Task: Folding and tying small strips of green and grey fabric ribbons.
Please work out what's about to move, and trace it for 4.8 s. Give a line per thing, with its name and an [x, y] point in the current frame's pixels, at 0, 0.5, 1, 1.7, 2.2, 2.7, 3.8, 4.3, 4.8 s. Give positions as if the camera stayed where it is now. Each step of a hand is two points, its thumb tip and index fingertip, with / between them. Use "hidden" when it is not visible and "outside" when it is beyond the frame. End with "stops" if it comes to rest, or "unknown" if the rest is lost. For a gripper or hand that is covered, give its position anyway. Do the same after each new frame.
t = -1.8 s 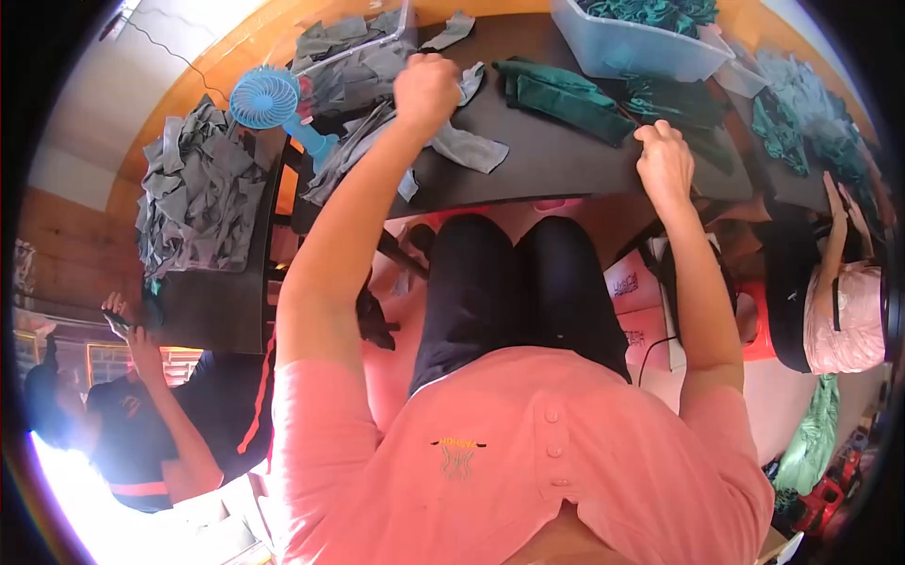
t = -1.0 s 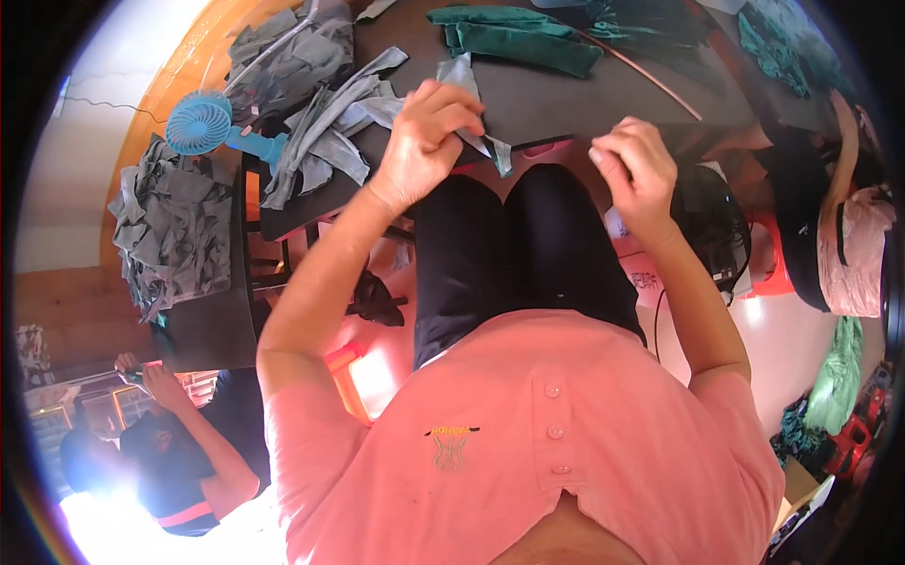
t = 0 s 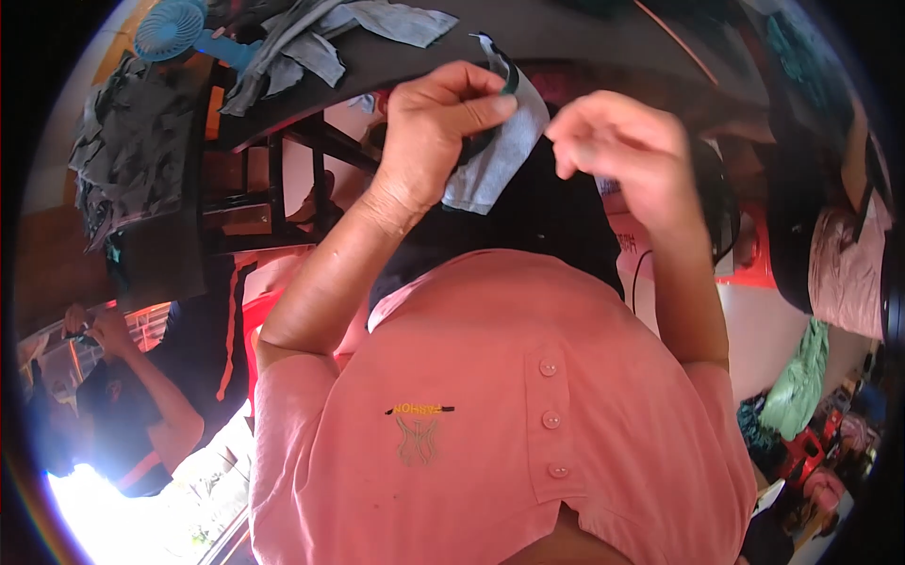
grey and green fabric strip: [506, 134] [519, 161] [544, 164] [546, 183] [535, 180] [549, 190] [551, 194] [552, 186] [564, 160]
left hand: [509, 101]/[505, 92] [524, 176]/[522, 171] [544, 179]/[536, 177] [543, 181]/[544, 178] [532, 177]/[535, 177] [541, 174]/[543, 178] [548, 183]/[546, 180] [544, 176]/[548, 165] [550, 164]/[556, 154]
right hand: [579, 149]/[556, 140] [530, 164]/[530, 173] [549, 166]/[549, 174] [551, 188]/[558, 182] [541, 185]/[548, 184] [555, 186]/[555, 191] [556, 195]/[557, 197] [557, 187]/[556, 187] [557, 184]/[556, 188]

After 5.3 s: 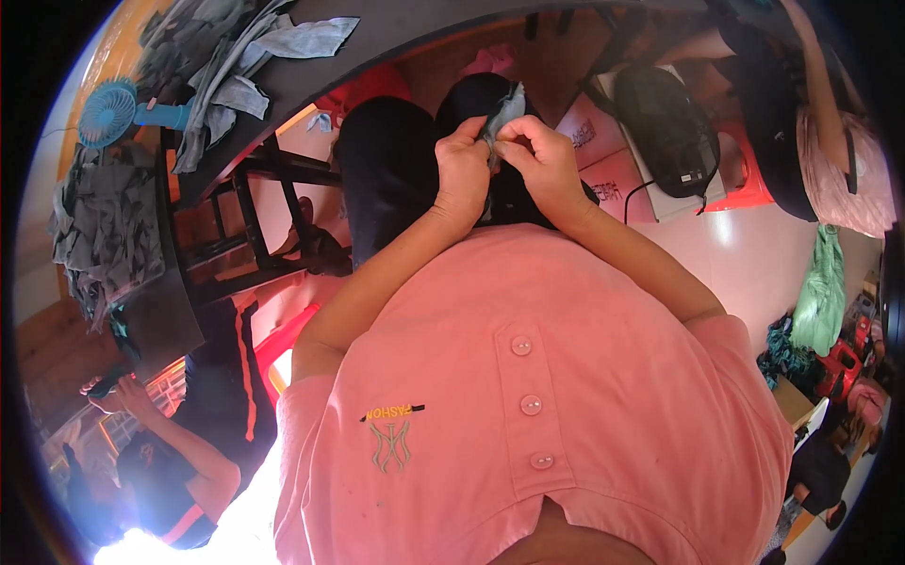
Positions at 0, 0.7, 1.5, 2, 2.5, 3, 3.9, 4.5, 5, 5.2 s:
grey and green fabric strip: [499, 130] [487, 131] [497, 160] [495, 167] [496, 158] [490, 155] [491, 166] [498, 171] [496, 173] [490, 152]
left hand: [491, 147]/[502, 132] [475, 141]/[488, 120] [486, 161]/[496, 153] [493, 163]/[507, 149] [496, 160]/[510, 144] [483, 154]/[491, 133] [487, 161]/[495, 145] [498, 167]/[510, 157] [495, 172]/[510, 160] [480, 153]/[491, 136]
right hand: [499, 147]/[502, 138] [502, 166]/[506, 163] [516, 155]/[519, 154] [519, 160]/[524, 155] [506, 175]/[511, 170] [512, 174]/[509, 147] [526, 152]/[518, 143] [521, 161]/[527, 157] [521, 156]/[525, 140] [504, 153]/[502, 134]

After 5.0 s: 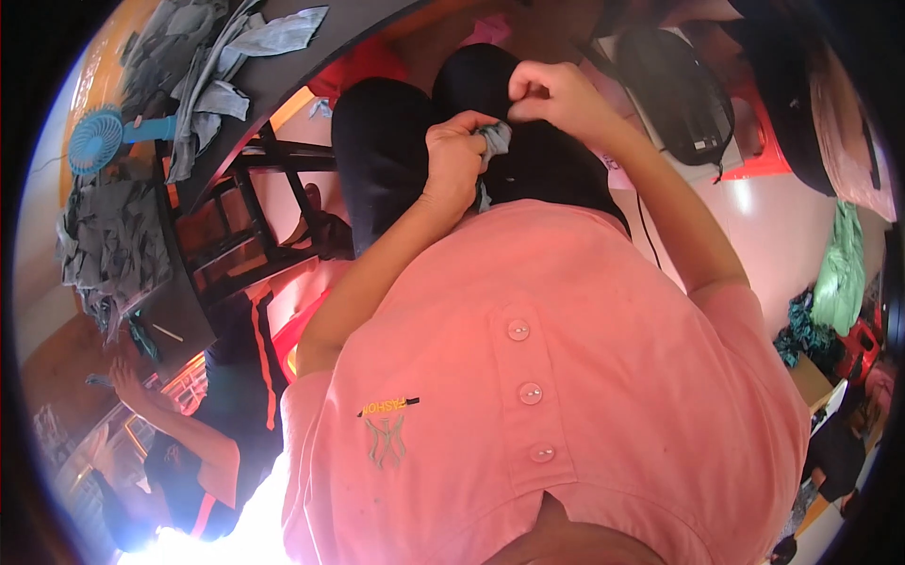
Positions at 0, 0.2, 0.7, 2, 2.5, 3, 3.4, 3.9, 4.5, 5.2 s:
grey and green fabric strip: [492, 147] [483, 126] [483, 143] [491, 125] [493, 138] [443, 111] [437, 118] [450, 132] [460, 132] [458, 132]
left hand: [491, 146]/[506, 132] [474, 127]/[484, 109] [472, 135]/[479, 116] [477, 127]/[487, 134] [477, 130]/[507, 203] [412, 116]/[473, 141] [432, 117]/[457, 118] [447, 127]/[472, 133] [462, 124]/[483, 132] [475, 136]/[485, 138]
right hand: [516, 128]/[519, 110] [497, 126]/[492, 106] [500, 113]/[494, 102] [499, 110]/[498, 110] [451, 141]/[450, 125] [638, 497]/[544, 525] [489, 116]/[484, 101] [502, 114]/[505, 110] [496, 127]/[497, 120] [522, 131]/[529, 131]

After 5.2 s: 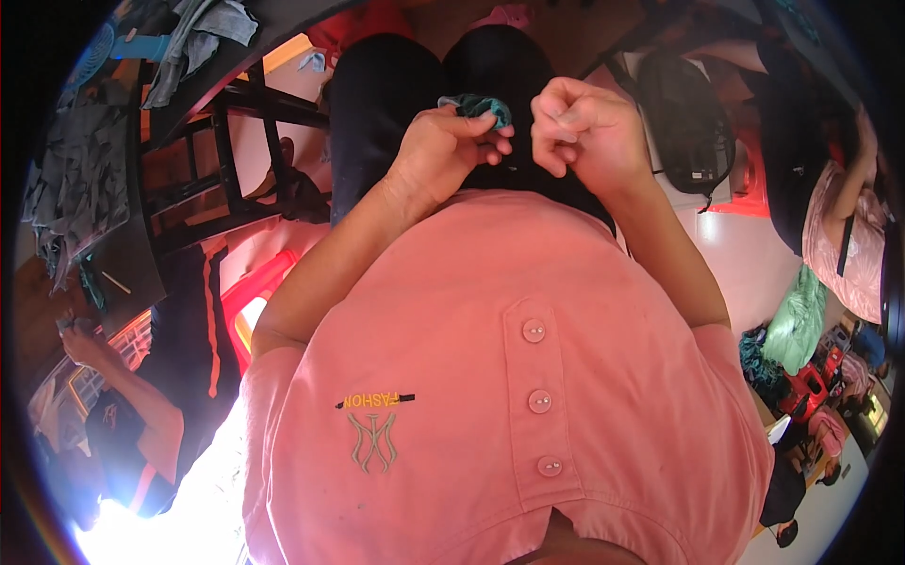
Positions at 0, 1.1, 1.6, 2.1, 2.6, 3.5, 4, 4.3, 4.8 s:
grey and green fabric strip: [478, 109] [494, 113] [499, 117] [492, 113] [484, 104] [499, 114] [568, 121] [566, 119] [553, 63]
left hand: [494, 116]/[504, 121] [508, 126]/[513, 131] [516, 133]/[519, 135] [517, 134]/[512, 134] [515, 131]/[513, 133] [509, 127]/[511, 141] [487, 145]/[508, 145] [539, 81]/[542, 121] [530, 74]/[544, 91]
right hand: [553, 125]/[558, 126] [543, 131]/[544, 124] [548, 134]/[554, 126] [541, 134]/[549, 130] [546, 126]/[547, 117] [553, 131]/[560, 124] [601, 117]/[605, 118] [597, 91]/[593, 88] [582, 118]/[592, 117]

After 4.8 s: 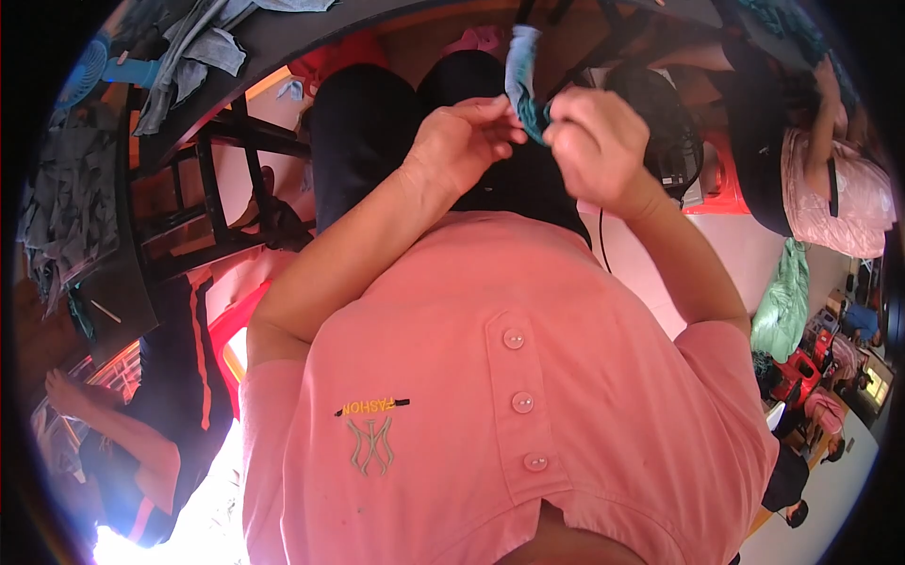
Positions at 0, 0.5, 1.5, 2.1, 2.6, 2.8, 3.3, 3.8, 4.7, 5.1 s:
grey and green fabric strip: [525, 88] [532, 137] [483, 120] [507, 95] [513, 104] [515, 101] [505, 94] [492, 94] [491, 130] [502, 146]
left hand: [503, 99]/[517, 115] [519, 133]/[529, 134] [494, 134]/[488, 123] [494, 134]/[499, 116] [491, 134]/[500, 118] [489, 131]/[497, 115] [467, 108]/[489, 93] [475, 116]/[487, 100] [475, 137]/[500, 124] [482, 141]/[506, 127]
right hand: [553, 139]/[562, 137] [538, 166]/[547, 166] [529, 181]/[535, 177] [507, 91]/[505, 97] [527, 94]/[523, 101] [530, 90]/[527, 99] [521, 92]/[521, 105] [496, 111]/[503, 97] [506, 141]/[508, 142] [520, 143]/[519, 143]

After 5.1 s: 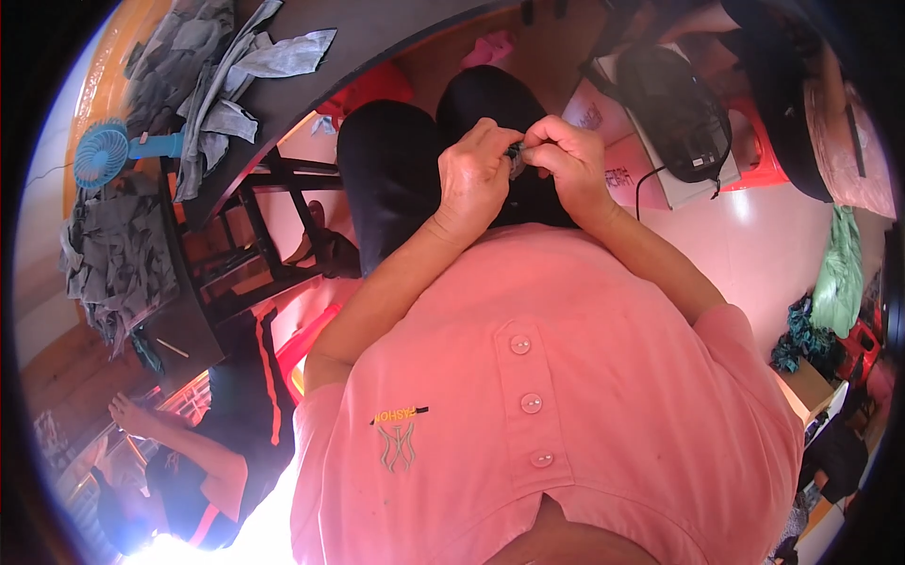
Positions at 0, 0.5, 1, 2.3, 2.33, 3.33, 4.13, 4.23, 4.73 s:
grey and green fabric strip: [515, 157] [510, 166] [491, 146] [508, 155] [508, 156] [479, 149] [531, 199] [537, 196] [414, 139]
left hand: [495, 156]/[514, 138] [503, 166]/[516, 156] [487, 147]/[498, 128] [507, 160]/[528, 139] [507, 160]/[527, 139] [477, 154]/[480, 144] [527, 190]/[526, 213] [538, 190]/[542, 221] [410, 153]/[467, 145]
right hand: [531, 151]/[530, 151] [526, 164]/[529, 161] [531, 140]/[525, 134] [526, 145]/[523, 143] [526, 145]/[522, 143] [496, 148]/[486, 138] [469, 136]/[482, 124] [449, 141]/[460, 128] [475, 120]/[468, 108]

